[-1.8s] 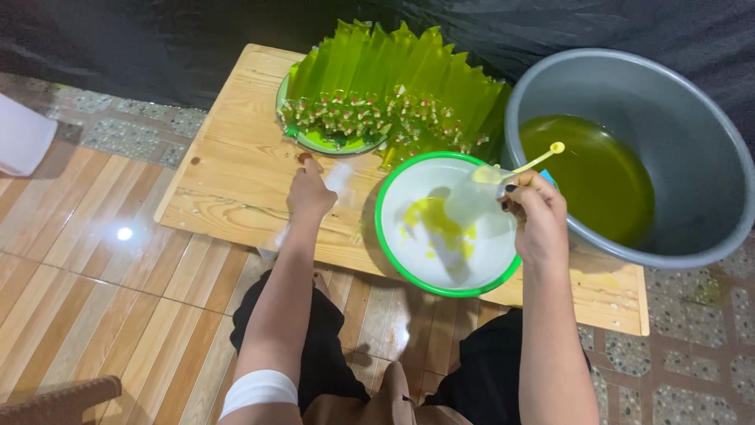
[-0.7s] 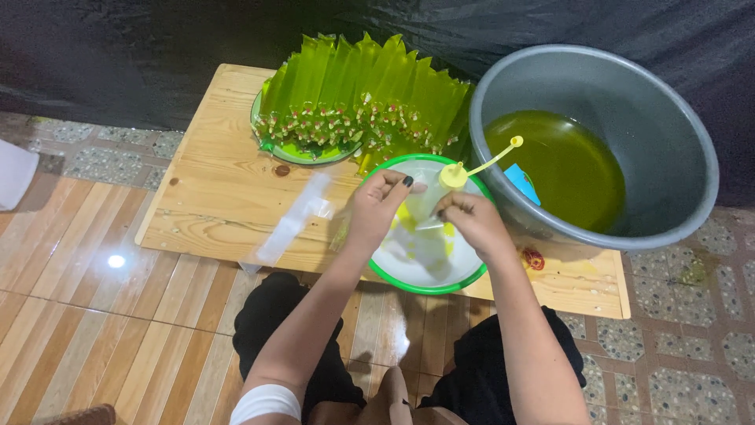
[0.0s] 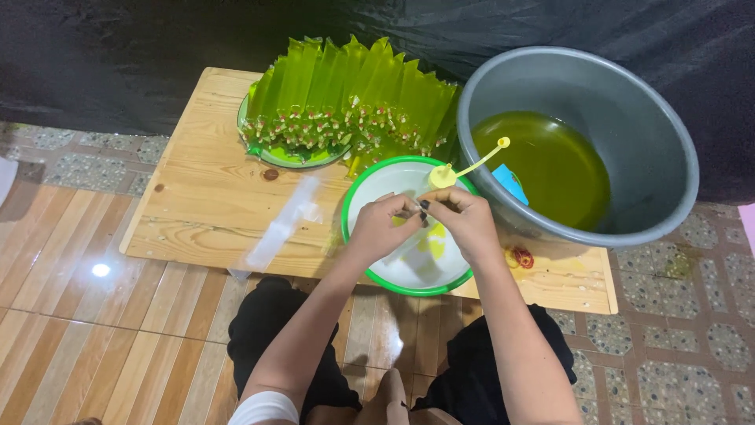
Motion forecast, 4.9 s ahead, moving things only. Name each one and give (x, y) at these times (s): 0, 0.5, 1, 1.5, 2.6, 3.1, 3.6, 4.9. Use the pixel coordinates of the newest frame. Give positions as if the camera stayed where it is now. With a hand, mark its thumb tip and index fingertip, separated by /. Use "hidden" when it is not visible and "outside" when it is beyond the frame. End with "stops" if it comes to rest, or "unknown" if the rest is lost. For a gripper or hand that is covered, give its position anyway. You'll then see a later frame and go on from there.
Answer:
translucent squeeze bottle with yellow cap: (432, 192) (432, 192) (432, 192) (435, 197) (441, 180) (514, 165) (527, 164) (464, 139)
narrow clear plastic sleeve: (416, 229) (422, 230) (418, 233) (415, 236) (393, 217) (409, 220) (417, 224) (421, 228)
left hand: (422, 213)/(417, 218) (426, 223)/(425, 222) (414, 217)/(424, 219) (416, 223)/(413, 220) (391, 205)/(398, 200) (409, 206)/(413, 204) (420, 208)/(420, 205) (433, 211)/(430, 205)
right hand: (425, 207)/(424, 198) (421, 210)/(438, 212) (429, 203)/(440, 206) (463, 184)/(447, 212) (467, 175)/(446, 171) (538, 170)/(524, 170) (535, 171)/(547, 169) (436, 183)/(474, 150)

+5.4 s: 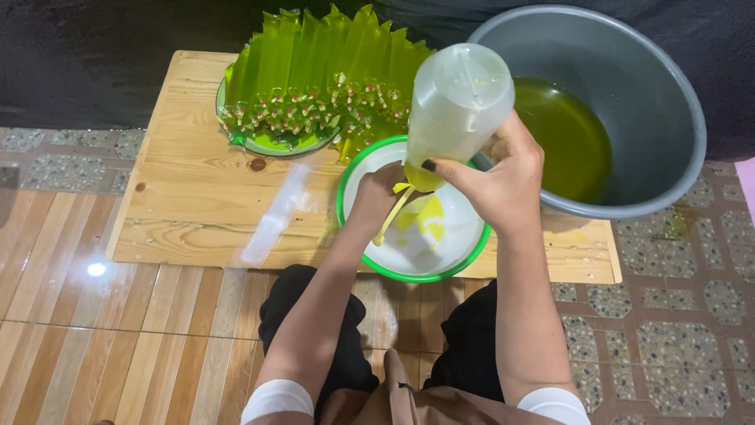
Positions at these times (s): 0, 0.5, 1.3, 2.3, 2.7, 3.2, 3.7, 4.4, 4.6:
translucent squeeze bottle with yellow cap: (454, 116) (467, 119) (472, 112) (479, 112) (485, 107) (489, 106) (490, 108) (530, 122) (524, 158)
left hand: (430, 190)/(418, 183) (419, 186)/(417, 177) (415, 182)/(418, 183) (419, 183)/(419, 182) stops
right hand: (425, 161)/(461, 119) (429, 161)/(470, 121) (436, 162)/(475, 114) (445, 157)/(488, 119) (445, 155)/(491, 111) (450, 150)/(496, 108) (452, 149)/(498, 110) (517, 132)/(539, 121) (533, 156)/(529, 158)

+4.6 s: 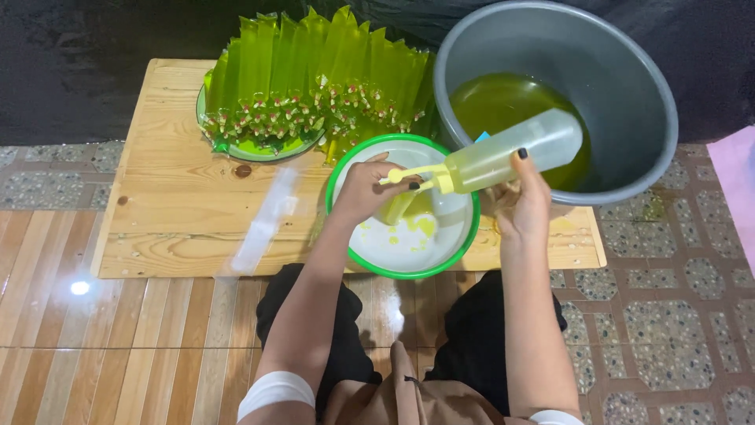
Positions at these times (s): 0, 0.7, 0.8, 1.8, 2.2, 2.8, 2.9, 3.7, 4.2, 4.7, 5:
translucent squeeze bottle with yellow cap: (511, 152) (429, 203) (422, 202) (432, 178) stops
narrow clear plastic sleeve: (395, 205) (381, 196) (380, 193) (385, 197) (388, 195) (392, 193) (393, 192) (405, 191) (417, 218) (406, 212) (404, 210)
left hand: (413, 184)/(412, 180) (396, 171)/(395, 168) (394, 169)/(394, 166) (393, 169)/(390, 160) (373, 183)/(386, 168) (397, 185)/(397, 178) (396, 181)/(398, 174) (392, 162)/(395, 166) (408, 178)/(415, 178) (394, 170)/(406, 175) (401, 171)/(411, 178)
right hand: (520, 150)/(516, 152) (441, 193)/(420, 194) (433, 195)/(411, 196) (398, 185)/(397, 156) (400, 177)/(401, 168) (393, 177)/(401, 173) (395, 177)/(403, 175) (389, 193)/(402, 180) (413, 183)/(393, 185) (392, 205)/(395, 181) (411, 179)/(393, 172)

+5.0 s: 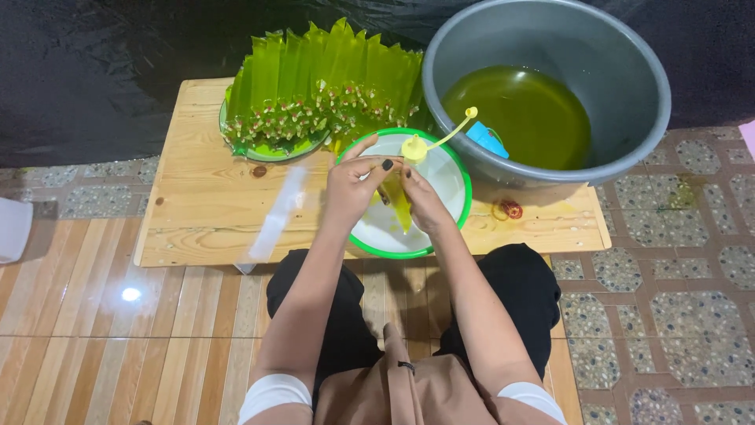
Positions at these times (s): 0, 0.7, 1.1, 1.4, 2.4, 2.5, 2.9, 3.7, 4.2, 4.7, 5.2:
left hand: (387, 159)/(397, 165) (393, 174)/(400, 176) stops
right hand: (405, 170)/(390, 166) (404, 174)/(395, 171) (529, 213)/(528, 211) (536, 212)/(535, 207) (530, 210)/(530, 202) (533, 206)/(532, 199) (521, 216)/(523, 211) (523, 213)/(522, 213) (523, 215)/(526, 211) (525, 214)/(516, 203) (519, 219)/(520, 214)

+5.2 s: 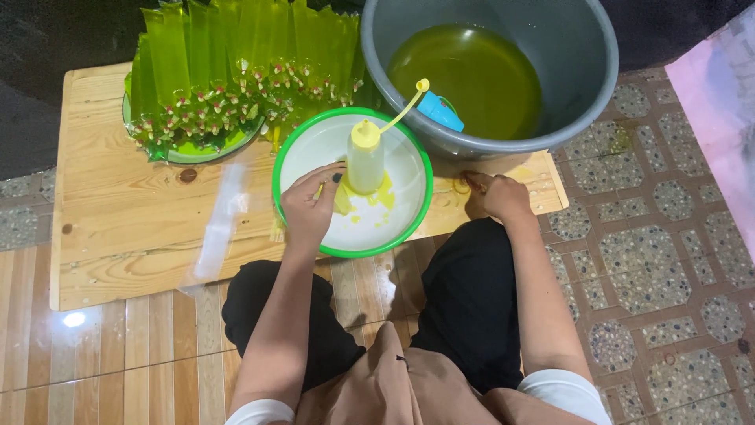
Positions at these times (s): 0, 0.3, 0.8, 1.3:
narrow clear plastic sleeve: (342, 198) (343, 199) (343, 200) (359, 199)
small rubber band: hidden (491, 180) (451, 180) (370, 179)
left hand: (336, 172)/(345, 174) (336, 173)/(344, 176) (350, 183)/(356, 181) (351, 187)/(360, 178)
right hand: (478, 193)/(478, 186) (487, 199)/(491, 177) (452, 191)/(455, 173) (370, 190)/(368, 170)

